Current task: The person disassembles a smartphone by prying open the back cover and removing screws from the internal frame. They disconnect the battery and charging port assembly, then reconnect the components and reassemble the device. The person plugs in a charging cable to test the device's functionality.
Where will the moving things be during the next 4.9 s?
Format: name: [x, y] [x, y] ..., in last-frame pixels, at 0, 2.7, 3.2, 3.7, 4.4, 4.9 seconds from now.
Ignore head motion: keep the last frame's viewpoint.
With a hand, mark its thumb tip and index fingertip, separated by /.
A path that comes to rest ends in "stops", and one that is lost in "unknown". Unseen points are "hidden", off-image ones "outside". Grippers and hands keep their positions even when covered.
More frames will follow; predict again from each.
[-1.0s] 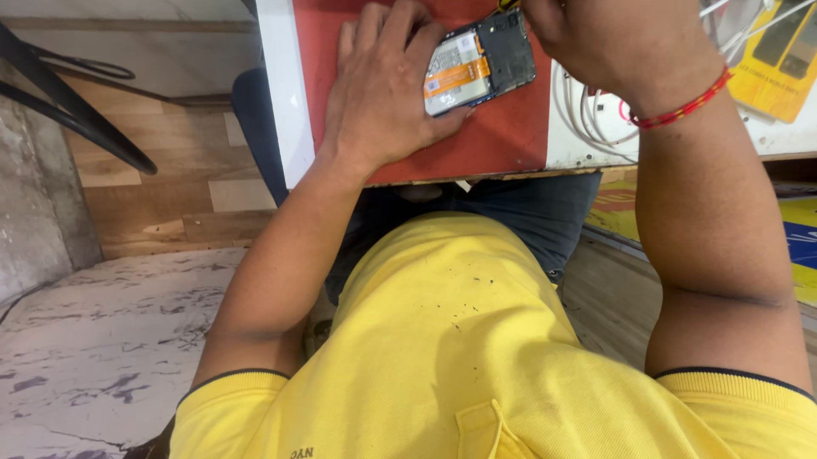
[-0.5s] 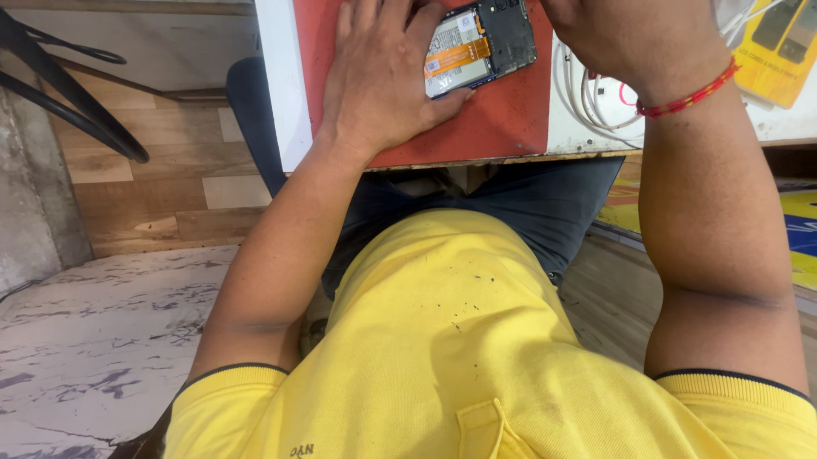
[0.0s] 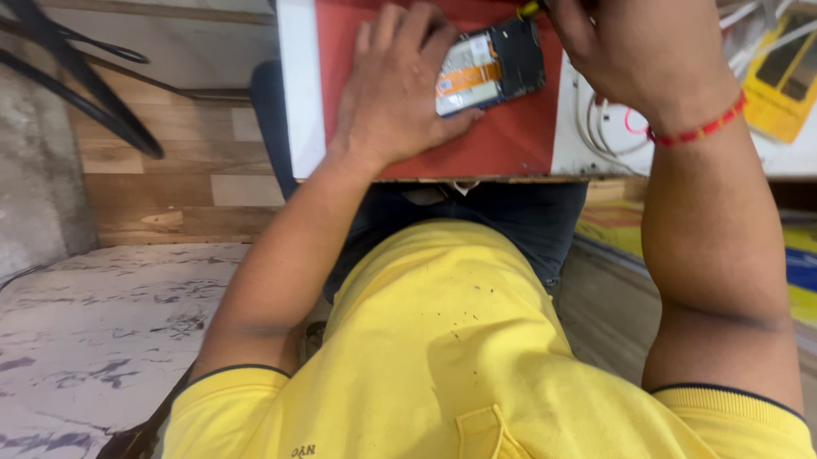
opened smartphone with orange ribbon cable: [453, 78] hidden [464, 79] [468, 71] [461, 65] [465, 64]
yellow and black screwdriver: [540, 6] hidden hidden outside outside outside

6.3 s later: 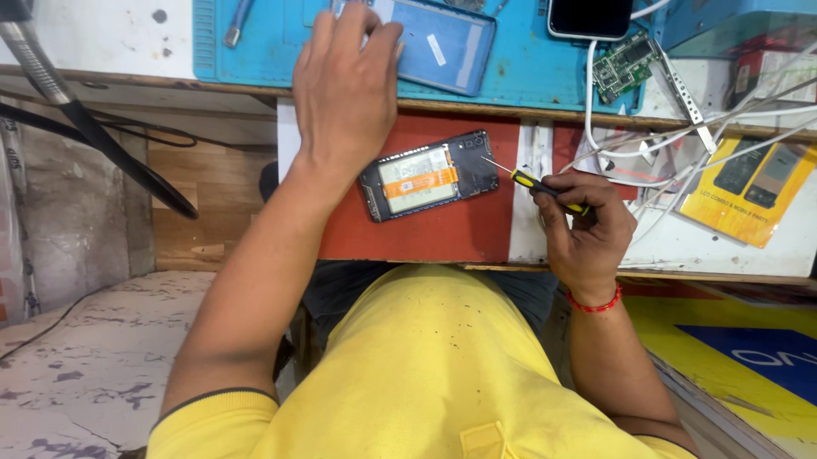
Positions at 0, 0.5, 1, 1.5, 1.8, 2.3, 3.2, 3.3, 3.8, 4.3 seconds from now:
opened smartphone with orange ribbon cable: [428, 176] [412, 185] [406, 184] [403, 187] [405, 186] [402, 190] [405, 186] [403, 186] [405, 184] [402, 190]
yellow and black screwdriver: [536, 186] [536, 161] [518, 178] [511, 179] [497, 167] [485, 160] [492, 144] [486, 162] [527, 173] [534, 168]
left hand: [395, 51]/[394, 35] [422, 219]/[395, 155] [416, 223]/[393, 155] [414, 223]/[391, 156] [415, 224]/[392, 158] [414, 226]/[389, 160] [433, 225]/[417, 163] [451, 208]/[442, 163] [458, 170]/[462, 163] [384, 62]/[394, 34]
right hand: [543, 197]/[565, 194] [531, 159]/[558, 163] [515, 176]/[540, 180] [507, 182]/[528, 183] [502, 187]/[515, 166] [492, 181]/[499, 158] [488, 162]/[485, 143] [486, 164]/[484, 142] [535, 180]/[555, 166] [538, 174]/[568, 172]

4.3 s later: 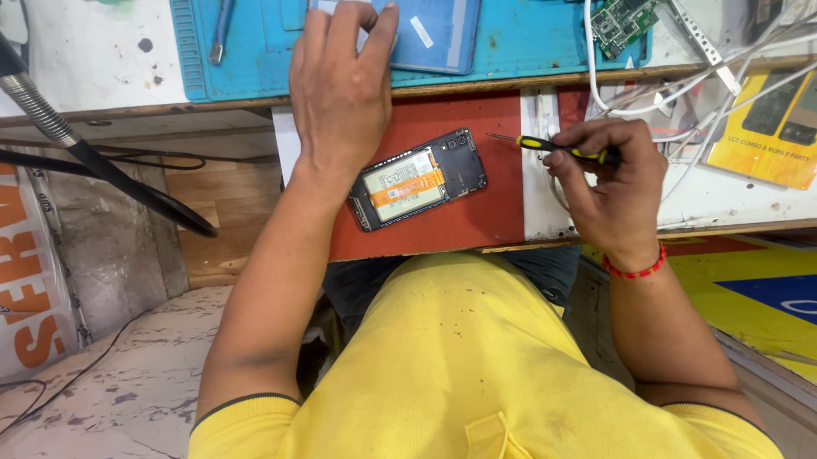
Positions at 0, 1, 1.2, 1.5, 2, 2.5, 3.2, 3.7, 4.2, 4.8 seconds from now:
yellow and black screwdriver: [553, 147] [502, 127] [498, 120] [499, 110] [493, 100] [489, 113] [482, 119] [582, 130] [551, 185] [521, 187]
left hand: [388, 51]/[396, 19] [458, 207]/[429, 141] [446, 200]/[425, 141] [410, 164]/[411, 144] [412, 168]/[412, 148] [457, 166]/[444, 128] [476, 137]/[469, 123] [472, 129]/[470, 124] [429, 76]/[417, 41] [455, 199]/[433, 144]
right hand: [557, 152]/[591, 147] [505, 135]/[511, 127] [508, 134]/[508, 112] [497, 126]/[519, 99] [492, 106]/[495, 83] [482, 117]/[487, 85] [487, 116]/[481, 104] [586, 144]/[615, 130] [553, 192]/[576, 188] [531, 203]/[535, 195]

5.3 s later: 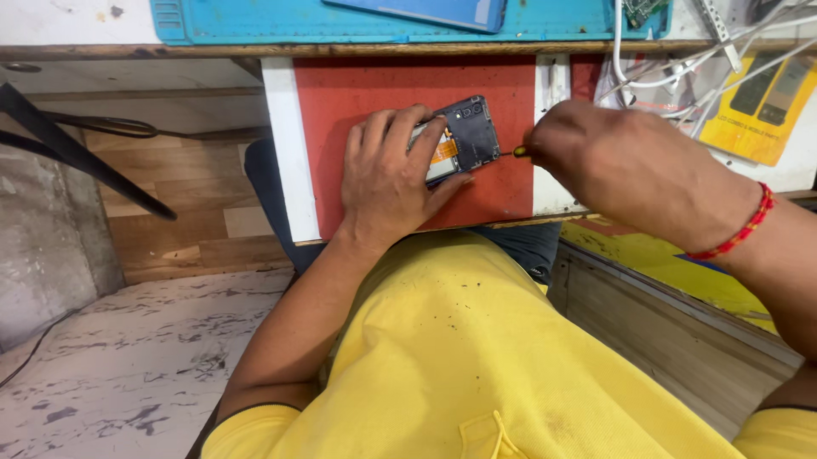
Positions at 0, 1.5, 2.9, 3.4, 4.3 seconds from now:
opened smartphone with orange ribbon cable: [425, 149] [431, 143] [436, 142] [425, 153] [432, 170]
yellow and black screwdriver: [534, 150] [569, 142] [551, 103] [532, 105] [545, 103]
left hand: [468, 181]/[438, 120] [492, 161]/[492, 145] [454, 170]/[431, 89] [450, 184]/[432, 112] [458, 197]/[423, 119]
right hand: [550, 171]/[546, 146] [557, 155]/[550, 142] [530, 119]/[543, 110] [481, 163]/[502, 118] [474, 174]/[476, 97]

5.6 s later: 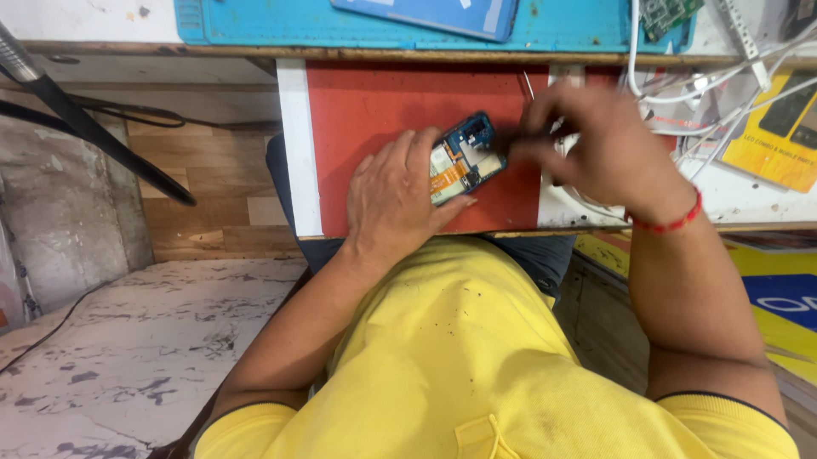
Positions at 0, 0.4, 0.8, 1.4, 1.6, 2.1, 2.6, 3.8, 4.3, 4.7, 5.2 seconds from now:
opened smartphone with orange ribbon cable: [443, 173] [442, 166] [407, 133] [413, 139] [409, 144] [413, 139] [416, 142] [416, 143] [416, 143] [420, 141] [425, 139]
yellow and black screwdriver: [539, 120] [539, 120] [539, 120] [538, 130] [551, 130] [526, 168] [515, 171] [482, 153] [503, 152] [532, 145] [602, 146]
black plastic motherboard cover: [530, 135] [479, 5] stops
left hand: [469, 202]/[436, 130] [444, 190]/[424, 122] [413, 141]/[410, 117] [416, 186]/[412, 161] [417, 246]/[417, 204] [467, 196]/[471, 175] [461, 199]/[472, 181] [471, 225]/[453, 235] [477, 225]/[458, 227] [478, 202]/[470, 184] [484, 164]/[486, 159]
right hand: [516, 144]/[537, 117] [550, 33]/[572, 3] [469, 181]/[477, 140] [530, 141]/[548, 122] [542, 136]/[556, 126] [554, 178]/[549, 169] [542, 180]/[541, 172] [510, 156]/[529, 129] [532, 161]/[538, 138] [531, 154]/[531, 136] [575, 155]/[600, 147]

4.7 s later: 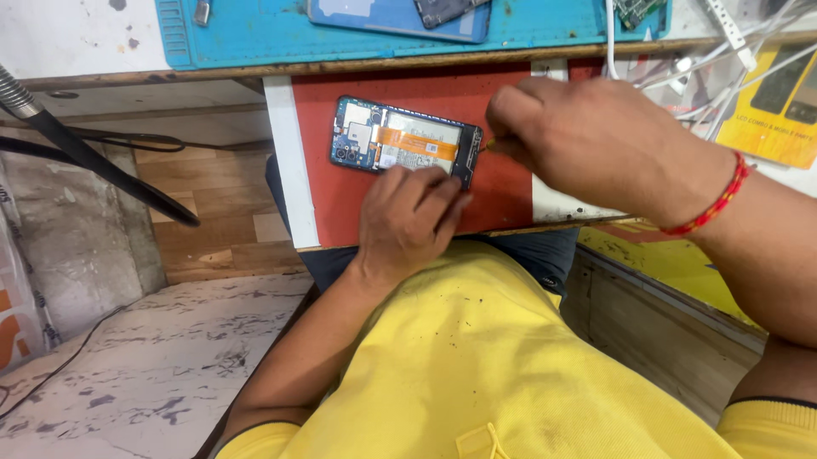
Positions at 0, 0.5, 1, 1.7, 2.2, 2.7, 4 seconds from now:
yellow and black screwdriver: [503, 140] [557, 138] [562, 162] [534, 177] [518, 172] [484, 168] [477, 157]
left hand: [467, 199]/[458, 181] [471, 160]/[472, 155] [470, 150]/[462, 139] [339, 18]/[344, 5] [451, 186]/[447, 167] [447, 185]/[441, 170] [447, 189]/[441, 170]
right hand: [514, 148]/[513, 129] [560, 145]/[583, 135] [567, 171]/[598, 166] [541, 179]/[568, 178] [522, 177]/[541, 178] [517, 177]/[498, 158] [501, 174]/[479, 147]

